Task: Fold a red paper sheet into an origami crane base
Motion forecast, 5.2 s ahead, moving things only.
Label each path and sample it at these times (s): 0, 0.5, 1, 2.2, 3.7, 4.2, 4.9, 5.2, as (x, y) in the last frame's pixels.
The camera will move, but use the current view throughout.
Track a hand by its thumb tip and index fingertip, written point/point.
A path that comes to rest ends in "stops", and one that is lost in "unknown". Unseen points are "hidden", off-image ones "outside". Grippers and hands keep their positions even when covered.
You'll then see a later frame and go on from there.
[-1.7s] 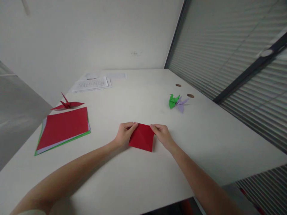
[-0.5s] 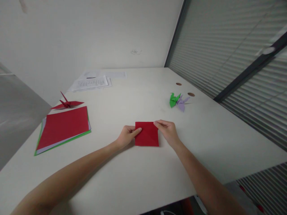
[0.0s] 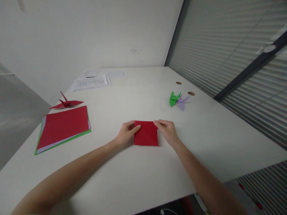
folded red paper square: (146, 133) (145, 134) (145, 132) (144, 134) (143, 139) (145, 147) (149, 138) (147, 136)
left hand: (142, 126)/(143, 126) (143, 125)/(142, 127) (144, 128)/(144, 126) (143, 127)/(144, 130) (144, 129)/(144, 132) (147, 135)/(145, 141) (146, 131)/(147, 136) (148, 134)/(148, 132)
right hand: (153, 121)/(153, 127) (152, 122)/(151, 127) (152, 122)/(151, 125) (149, 126)/(146, 128) (147, 128)/(146, 132) (146, 130)/(146, 133) (153, 122)/(153, 126) (154, 121)/(154, 124)

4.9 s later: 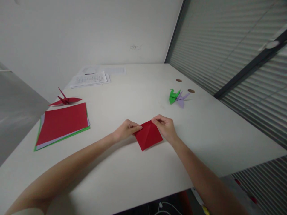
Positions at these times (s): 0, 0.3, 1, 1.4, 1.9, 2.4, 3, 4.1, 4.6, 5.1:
folded red paper square: (148, 134) (146, 132) (145, 130) (144, 129) (145, 129) (144, 131) (139, 145) (137, 143) (137, 141) (137, 139)
left hand: (145, 127)/(146, 133) (147, 130)/(147, 129) (144, 129)/(136, 136) (142, 127)/(137, 136) (144, 129)/(143, 134) (140, 121)/(138, 131) (141, 126)/(138, 133) (143, 128)/(138, 132) (141, 126)/(138, 129) (139, 120)/(137, 127)
right hand: (152, 119)/(152, 123) (153, 117)/(153, 121) (151, 119)/(156, 127) (152, 118)/(154, 126) (153, 119)/(157, 128) (151, 119)/(156, 128) (140, 130)/(143, 137) (141, 131)/(144, 139) (141, 132)/(145, 139) (143, 129)/(147, 136)

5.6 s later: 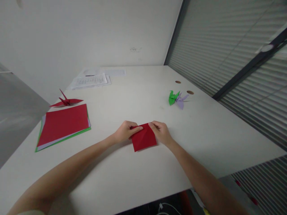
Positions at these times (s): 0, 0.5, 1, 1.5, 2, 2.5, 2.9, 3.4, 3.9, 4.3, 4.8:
folded red paper square: (144, 137) (145, 131) (145, 129) (144, 129) (146, 128) (150, 126) (154, 121) (143, 128) (142, 127) (143, 126) (147, 128)
left hand: (144, 126)/(138, 133) (146, 131)/(142, 135) (145, 130)/(140, 137) (144, 131)/(143, 133) (145, 131)/(144, 136) (146, 130)/(146, 136) (141, 125)/(139, 129) (143, 137)/(143, 134) (144, 137)/(143, 133) (142, 134)/(142, 133) (146, 149)/(146, 141)
right hand: (149, 122)/(153, 131) (153, 119)/(154, 127) (148, 122)/(147, 124) (146, 125)/(145, 124) (156, 116)/(154, 124) (157, 115)/(157, 120) (163, 112)/(162, 116) (150, 126)/(147, 123) (146, 136)/(143, 136) (149, 126)/(148, 129) (152, 123)/(151, 125)

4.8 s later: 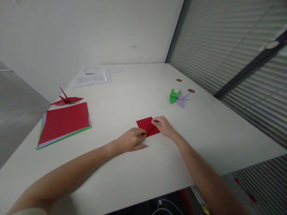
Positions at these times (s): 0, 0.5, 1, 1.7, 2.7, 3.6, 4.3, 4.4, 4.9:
left hand: (147, 147)/(147, 139) (143, 145)/(146, 142) (142, 144)/(145, 144) (140, 138)/(149, 137) (145, 141)/(151, 138) (142, 138)/(150, 138) (140, 139)/(147, 140) (139, 137)/(148, 136) (141, 139)/(149, 140)

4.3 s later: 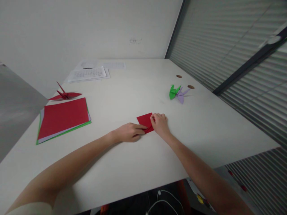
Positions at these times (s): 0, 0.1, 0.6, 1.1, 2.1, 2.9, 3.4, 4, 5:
left hand: (140, 134)/(146, 135) (138, 132)/(148, 131) (140, 134)/(148, 135) (141, 135)/(146, 136) (143, 134)/(144, 137) (142, 135)/(148, 135) (143, 135)/(147, 136) (143, 135)/(148, 135) (148, 137)/(152, 131)

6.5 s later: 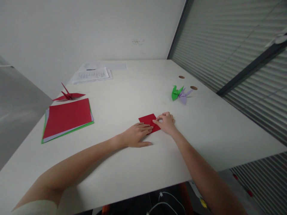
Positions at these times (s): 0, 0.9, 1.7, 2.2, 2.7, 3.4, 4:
left hand: (151, 145)/(154, 133) (151, 145)/(154, 132) (151, 146)/(153, 133) (151, 145)/(153, 133) (151, 145)/(153, 134) (153, 145)/(152, 130) (152, 143)/(149, 128)
right hand: (154, 121)/(156, 121) (153, 120)/(156, 122) (153, 120)/(156, 122) (155, 121)/(157, 119) (158, 119)/(162, 118) (152, 122)/(149, 123) (154, 120)/(154, 117)

